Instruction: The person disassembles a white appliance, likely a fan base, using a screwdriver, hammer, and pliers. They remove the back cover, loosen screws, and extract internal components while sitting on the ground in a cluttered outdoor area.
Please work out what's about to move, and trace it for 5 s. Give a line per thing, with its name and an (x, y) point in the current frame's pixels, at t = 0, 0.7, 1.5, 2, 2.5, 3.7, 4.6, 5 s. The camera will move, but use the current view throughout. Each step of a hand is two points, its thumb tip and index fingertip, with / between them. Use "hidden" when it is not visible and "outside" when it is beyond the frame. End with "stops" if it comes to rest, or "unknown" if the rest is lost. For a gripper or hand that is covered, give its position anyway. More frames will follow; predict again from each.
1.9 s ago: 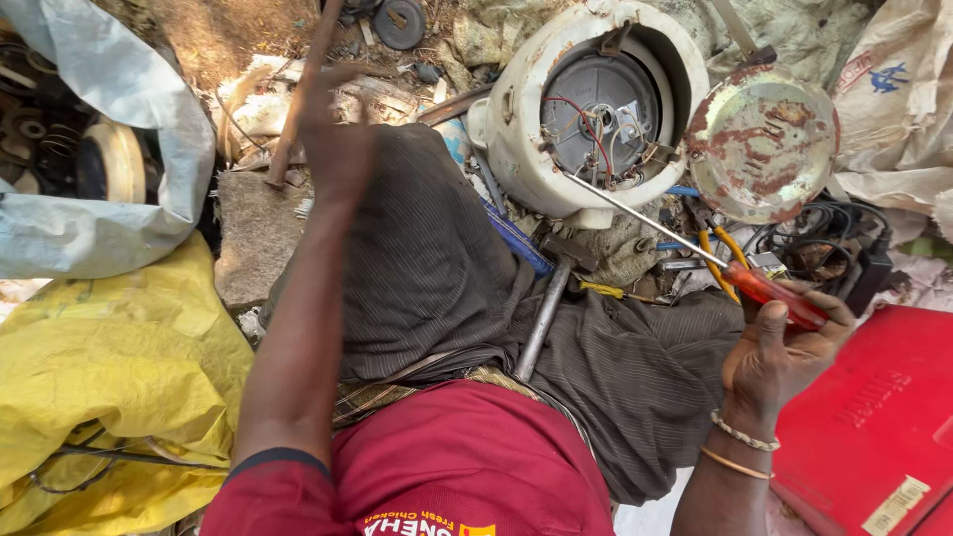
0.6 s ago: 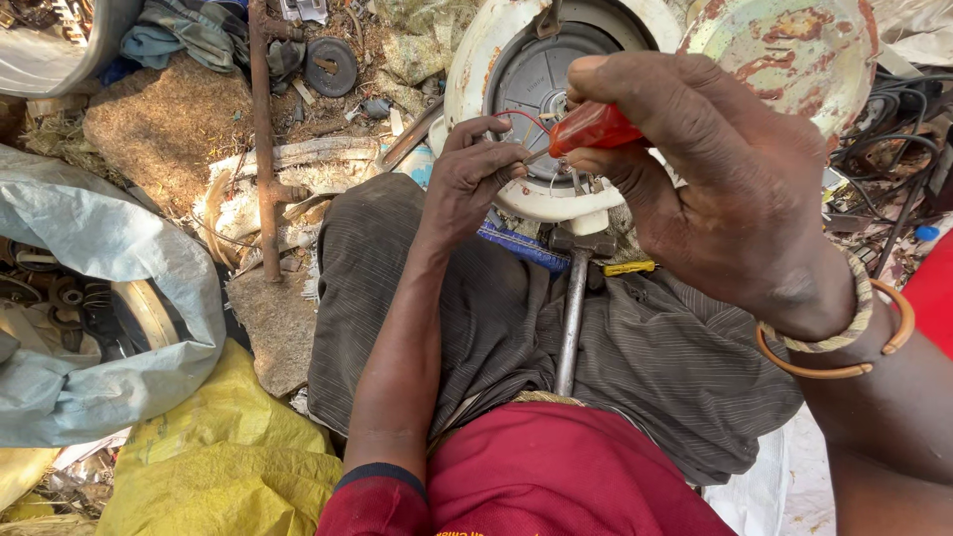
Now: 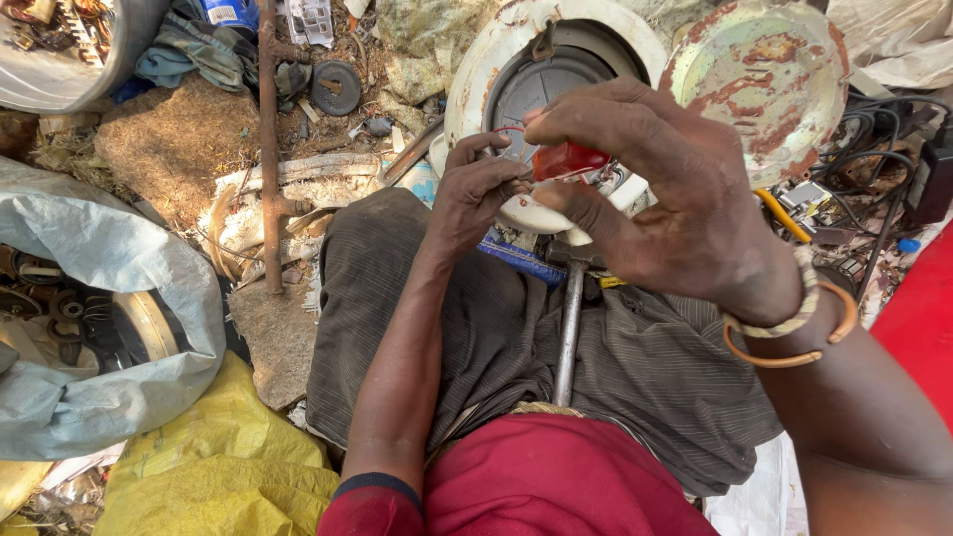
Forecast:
red-handled screwdriver: (560, 162) hidden hidden (649, 319) (634, 356) (415, 88) stops
blue-handled snips: (682, 201) (682, 201) (682, 201) (682, 201) (682, 201) (687, 210) outside (947, 306)
left hand: (526, 191)/(531, 170) (522, 192)/(528, 178) (531, 183)/(526, 166) (547, 213)/(541, 200) (583, 277)/(589, 267) (426, 127)/(383, 102) (562, 155)/(528, 131) (572, 153)/(534, 136)
right hand: (543, 190)/(553, 132) (528, 152)/(534, 195) (521, 135)/(509, 157) (688, 358)/(702, 330) (658, 394)/(698, 367) (686, 173)/(688, 152) outside (886, 304)/outside

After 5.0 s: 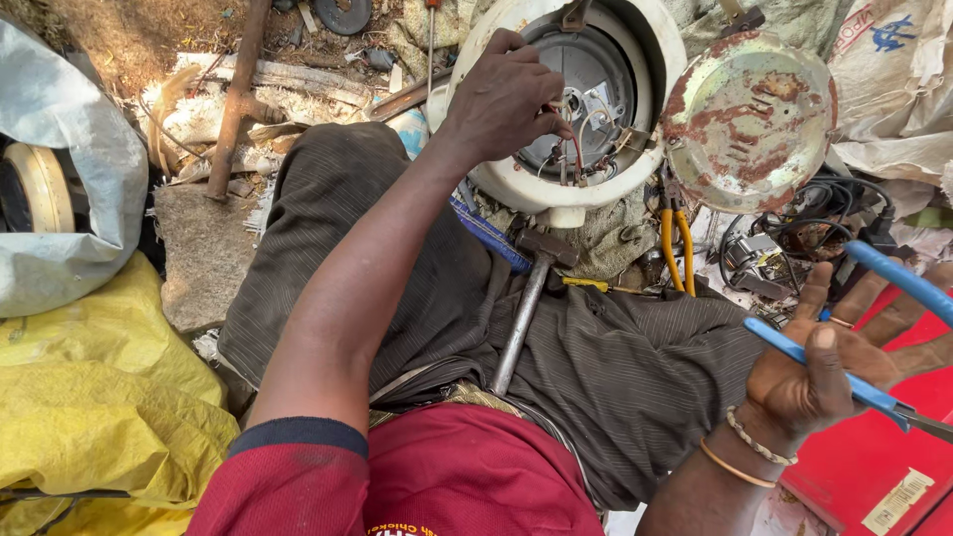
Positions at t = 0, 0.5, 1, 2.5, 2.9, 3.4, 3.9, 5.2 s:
blue-handled snips: (879, 350) (816, 302) (662, 240) (595, 207) (593, 195) (601, 192) (572, 178) (795, 290)
left hand: (574, 135)/(540, 108) (560, 53)/(541, 29) (560, 48)/(540, 39) (492, 19)/(474, 2) (491, 18)/(477, 3) (486, 15)/outside (486, 19)/(481, 3) (568, 138)/(539, 112)
right hand: (831, 337)/outside (759, 327)/(830, 241) (650, 281)/(671, 265) (583, 230)/(606, 162) (586, 224)/(625, 166) (572, 221)/(610, 208) (538, 199)/(557, 209) (760, 317)/(833, 303)

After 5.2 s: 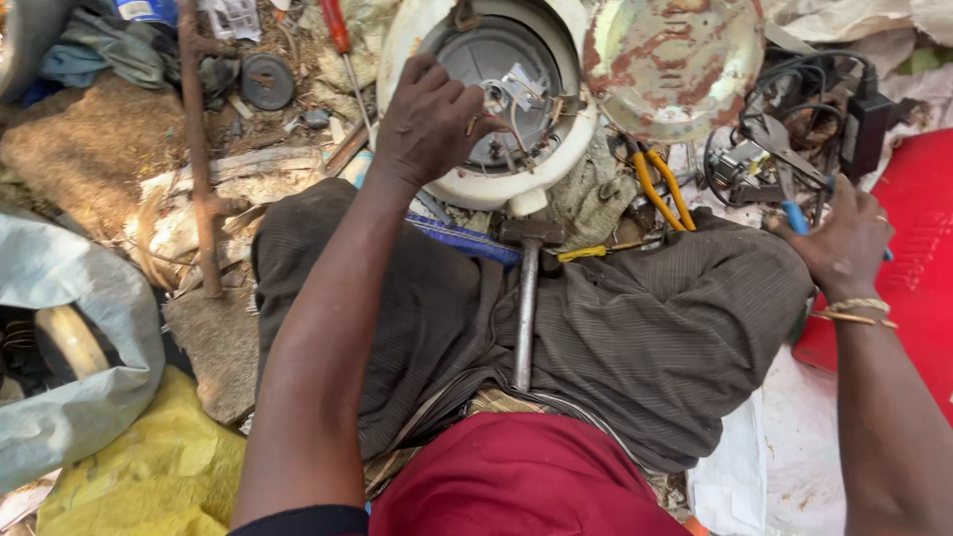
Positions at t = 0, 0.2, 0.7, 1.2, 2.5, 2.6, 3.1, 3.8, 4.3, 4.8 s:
long green-handled screwdriver: hidden hidden hidden hidden outside outside (684, 168) (749, 122) (695, 143) (680, 130)
left hand: (504, 127)/(467, 114) (499, 123)/(459, 109) (471, 73)/(439, 39) (394, 49)/(370, 44) (399, 46)/(388, 52) (401, 46)/(391, 52) (405, 42)/(386, 43) (408, 46)/(393, 44) (412, 52)/(400, 62) (413, 48)/(403, 61)
right hand: (774, 226)/(845, 186) (772, 211)/(838, 171) (667, 222)/(674, 216) (644, 295)/(657, 276) (897, 371)/(893, 374) (912, 367)/(917, 362) (783, 242)/(807, 202) (882, 165)/(872, 141) (788, 196)/(802, 165) (768, 169)/(784, 143)

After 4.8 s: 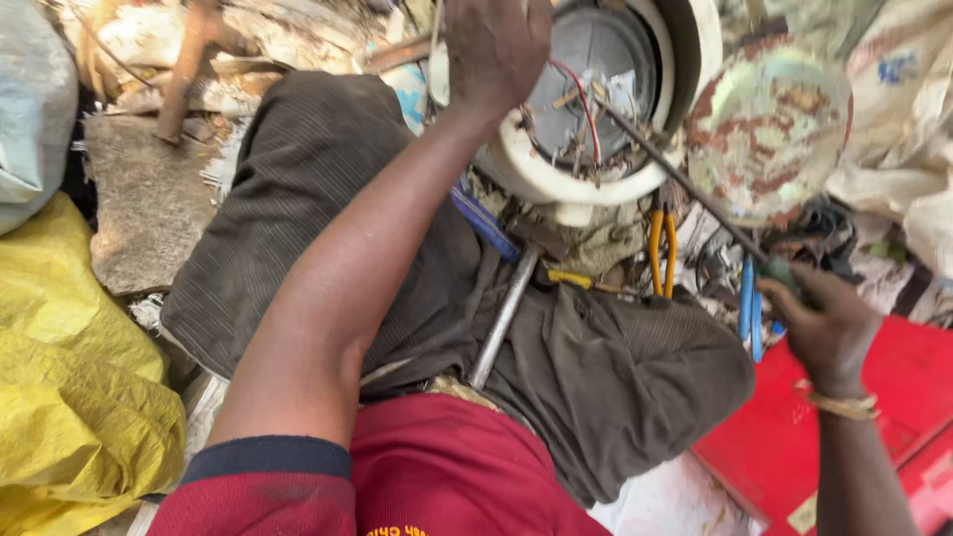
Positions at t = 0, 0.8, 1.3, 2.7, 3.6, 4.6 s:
white round appliance body: (593, 92) (591, 72) (585, 91) (574, 114) (587, 85) (591, 83)
long green-handled screwdriver: (712, 211) (797, 129) (877, 372) hidden hidden hidden
metal-handled hammer: (511, 305) (511, 305) (511, 305) (522, 301) (686, 211) (705, 197)
left hand: outside outside (614, 86)/(570, 66) (574, 157)/(523, 133) (587, 36)/outside (588, 27)/outside
right hand: (766, 283)/(787, 268) (801, 235)/(815, 218) (800, 472)/(800, 464) (511, 290)/(539, 264) (663, 251)/(705, 194) (680, 233)/(712, 228)

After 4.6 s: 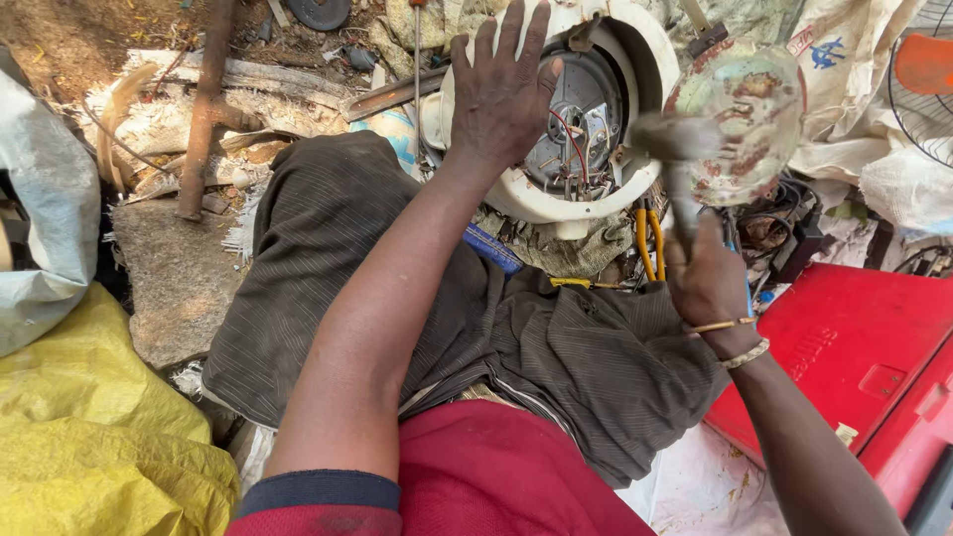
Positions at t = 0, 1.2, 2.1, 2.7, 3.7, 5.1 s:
rusty round metal cover: (736, 122) (736, 122) (736, 122) (736, 122) (736, 122) (617, 219)
metal-handled hammer: (682, 194) (643, 213) (824, 313) (788, 338) (557, 223) (700, 318)
left hand: (556, 63)/(538, 3) (545, 53)/(520, 0) (498, 55)/(503, 21) (486, 73)/(482, 38) (477, 69)/(477, 35) (560, 309)/(610, 257)
right hand: (665, 229)/(693, 220) (624, 252)/(633, 262) (866, 313)/(843, 291) (745, 324)/(721, 318) (500, 286)/(517, 290) (624, 350)/(629, 360)

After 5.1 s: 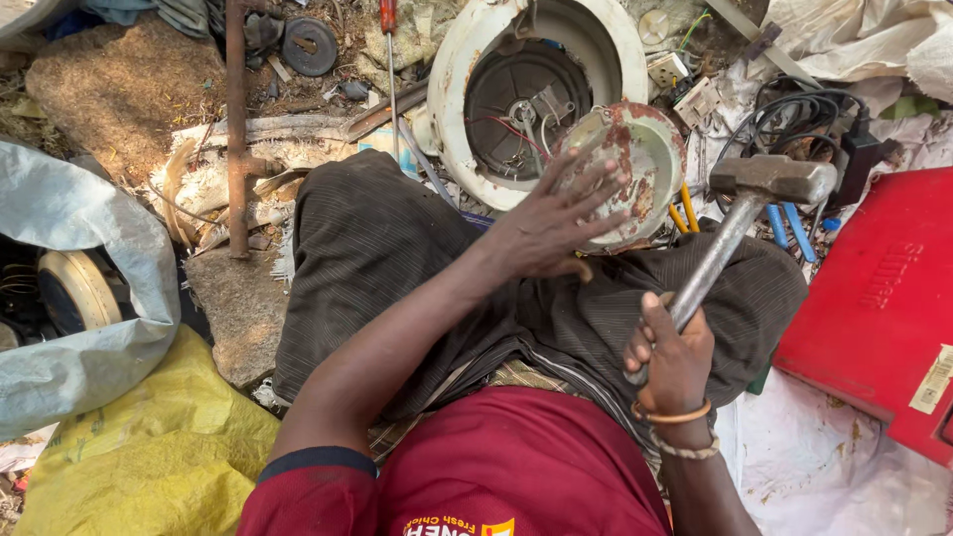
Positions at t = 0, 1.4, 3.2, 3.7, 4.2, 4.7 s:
white round appliance body: (536, 92) (524, 98) (527, 109) (527, 121) (550, 100) (541, 93)
rusty round metal cover: (619, 176) (687, 90) hidden hidden hidden hidden
metal-handled hammer: (718, 253) (574, 274) stops
left hand: (581, 276)/(620, 215) (482, 59)/(449, 3) (519, 93)/(484, 40) (468, 58)/(434, 34) (417, 61)/(406, 70) (413, 96)/(397, 95)
right hand: (648, 302)/(656, 311) (818, 209)/(824, 200) (870, 388)/(860, 390) (826, 206)/(825, 207) (667, 217)/(674, 199) (691, 188)/(693, 181)

